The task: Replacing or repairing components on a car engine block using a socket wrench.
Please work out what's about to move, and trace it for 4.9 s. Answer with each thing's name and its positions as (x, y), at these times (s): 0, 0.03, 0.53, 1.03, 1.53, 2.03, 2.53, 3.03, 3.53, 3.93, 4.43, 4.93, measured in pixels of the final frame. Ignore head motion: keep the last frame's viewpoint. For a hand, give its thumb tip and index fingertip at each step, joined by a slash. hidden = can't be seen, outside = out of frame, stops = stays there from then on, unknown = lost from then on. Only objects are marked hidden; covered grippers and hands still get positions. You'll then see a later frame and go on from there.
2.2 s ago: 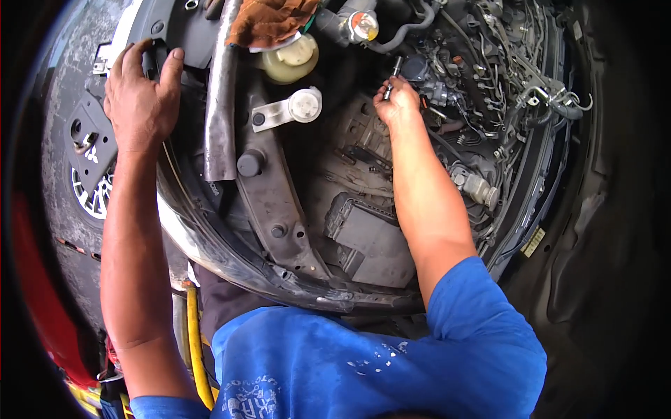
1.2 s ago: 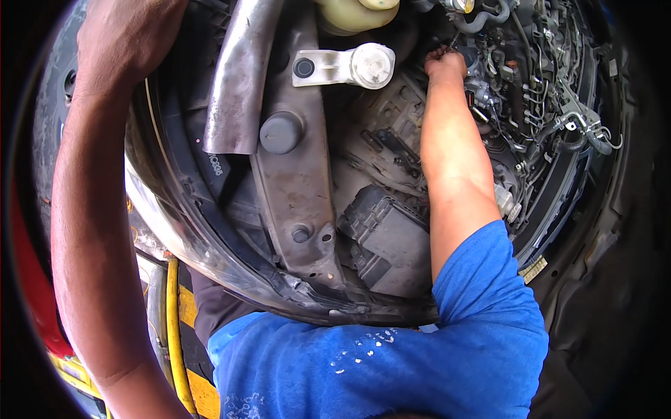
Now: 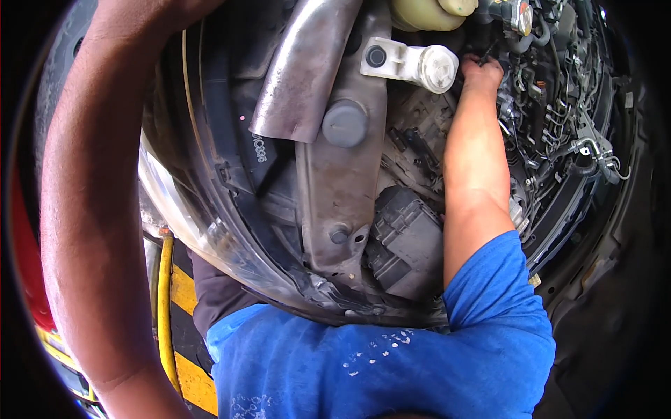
chrome socket with extension bar: (489, 51) (489, 50) (472, 54) (461, 54) (458, 50) (456, 49) (465, 57) (463, 54) (458, 57) (496, 85) (496, 195) (482, 164)
right hand: (487, 55)/(486, 50) (487, 55)/(487, 49) (471, 62)/(469, 60) (463, 67)/(454, 56) (458, 59)/(448, 52) (456, 60)/(447, 51) (462, 60)/(454, 58) (460, 61)/(453, 56) (454, 64)/(447, 60) (487, 88)/(472, 87) (444, 276)/(455, 256) (554, 236)/(556, 233)

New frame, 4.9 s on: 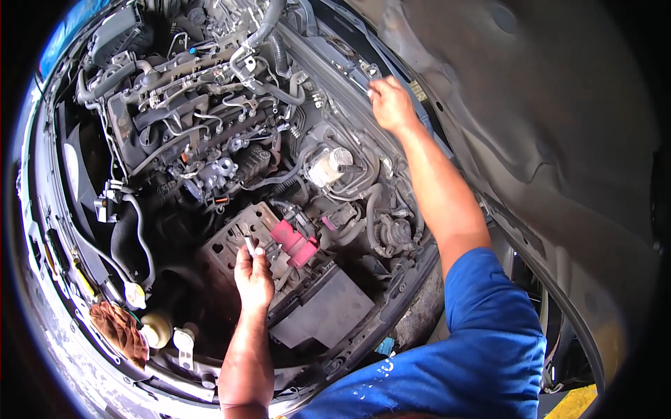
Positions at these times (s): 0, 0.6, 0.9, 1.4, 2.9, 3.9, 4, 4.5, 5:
chrome socket with extension bar: (252, 249) (260, 253) (261, 254) (261, 249) (257, 248) (233, 176) (228, 154) (247, 149) (251, 147)
steel bolt: hidden hidden hidden (333, 55) (258, 236) hidden hidden hidden hidden
left hand: (259, 248)/(259, 241) (271, 257)/(261, 250) (272, 257)/(261, 249) (269, 255)/(259, 248) (263, 251)/(258, 240) (242, 177)/(231, 168) (238, 154)/(225, 148) (256, 150)/(244, 143) (259, 150)/(250, 139)
right hand: (369, 92)/(368, 86) (351, 71)/(343, 67) (340, 62)/(335, 57) (337, 54)/(335, 51) (262, 235)/(256, 231) (284, 201)/(283, 191) (287, 201)/(288, 199) (272, 176)/(270, 177) (261, 175)/(261, 172)

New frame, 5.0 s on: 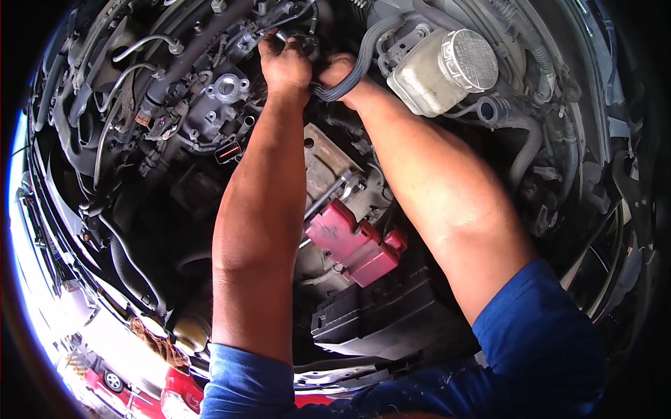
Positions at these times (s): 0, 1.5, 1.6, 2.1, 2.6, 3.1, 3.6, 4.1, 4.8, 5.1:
left hand: (294, 38)/(277, 26) (279, 30)/(287, 28) (278, 28)/(285, 29) (278, 34)/(290, 31) (283, 28)/(290, 30) (281, 105)/(269, 93) (194, 145)/(192, 146) (205, 141)/(199, 146) stops
right hand: (311, 73)/(312, 67) (292, 44)/(293, 40) (294, 36)/(294, 37) (291, 48)/(292, 46) (297, 43)/(295, 49) (295, 31)/(294, 38) (293, 20)/(298, 20) (283, 31)/(286, 32) stops

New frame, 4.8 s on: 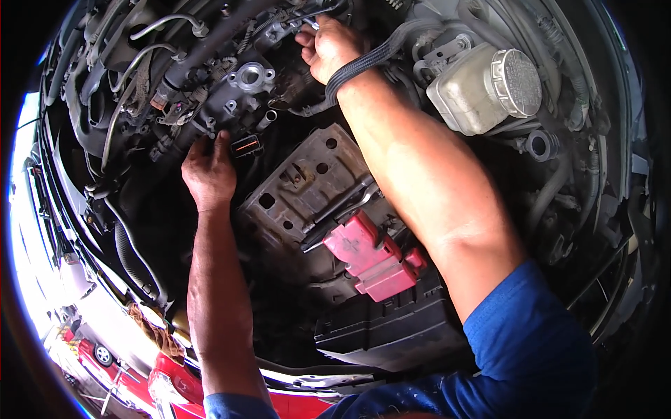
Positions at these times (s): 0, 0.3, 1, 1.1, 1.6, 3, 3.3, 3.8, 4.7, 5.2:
chrome socket with extension bar: (313, 24) (311, 24) (310, 23) (311, 25) (314, 26) (260, 233) (281, 231) stops
left hand: (224, 130)/(217, 137) (224, 131)/(217, 139) (225, 132)/(218, 137) (225, 131)/(217, 140) (225, 135)/(218, 142) (258, 234)/(265, 216) (281, 238)/(286, 219) (285, 242)/(290, 218) stops

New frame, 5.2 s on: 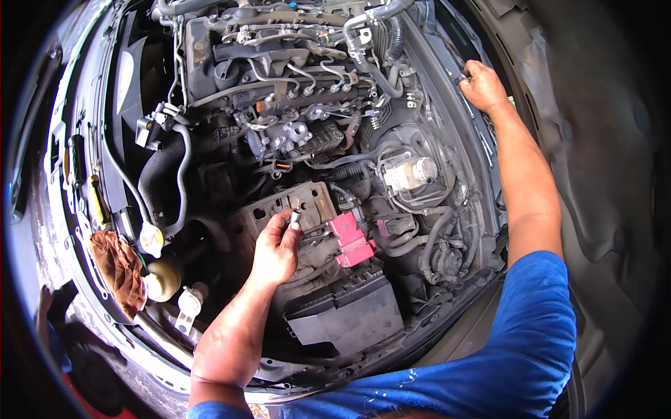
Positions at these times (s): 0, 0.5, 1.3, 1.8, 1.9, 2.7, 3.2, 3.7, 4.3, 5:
chrome socket with extension bar: (294, 220) (297, 219) (277, 205) (285, 162) (279, 159) (265, 152) (268, 148) hidden hidden (264, 154)
steel bolt: (462, 78) (339, 168) (280, 193) (285, 146) (281, 137) hidden hidden hidden hidden hidden
left hand: (296, 224)/(298, 215) (299, 224)/(301, 214) (281, 208)/(279, 202) (291, 173)/(282, 161) (283, 179)/(273, 164) (270, 151)/(264, 144) (276, 148)/(267, 147) (279, 141)/(268, 141) (276, 143)/(266, 140) (265, 161)/(253, 150)
right hand: (466, 79)/(468, 73) (351, 171)/(347, 162) (285, 197)/(284, 189) (288, 145)/(287, 145) (281, 131)/(282, 133) (263, 140)/(274, 152) (264, 135)/(267, 143) (262, 127)/(263, 136) (274, 136)/(271, 133) (270, 136)/(267, 133)

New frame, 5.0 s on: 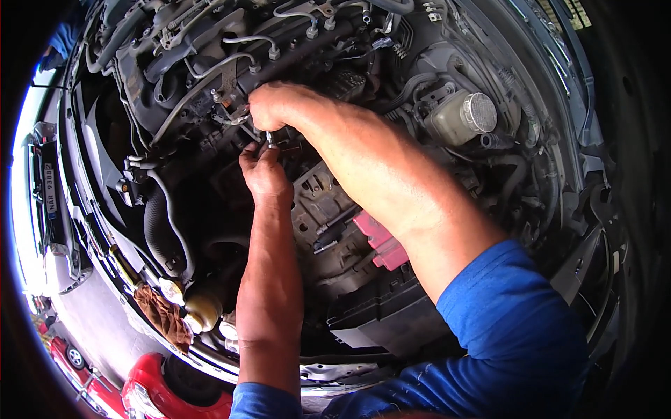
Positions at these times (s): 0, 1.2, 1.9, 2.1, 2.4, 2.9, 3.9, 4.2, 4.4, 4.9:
chrome socket with extension bar: (270, 138) (277, 134) (275, 132) (271, 128) (270, 127) (271, 126) (275, 125) (276, 124) (268, 130) (266, 125)
left hand: (272, 147)/(257, 138) (278, 133)/(288, 130) (281, 131)/(287, 127) (281, 131)/(283, 130) (275, 135)/(283, 130) (275, 131)/(282, 126) (274, 128)/(284, 122) (274, 129)/(285, 122) (270, 131)/(281, 123) (269, 130)/(281, 120)
right hand: (264, 120)/(263, 115) (268, 117)/(264, 111) (262, 119)/(263, 110) (264, 116)/(262, 100) (283, 125)/(280, 112) (285, 135)/(284, 125) (288, 127)/(288, 120) stops

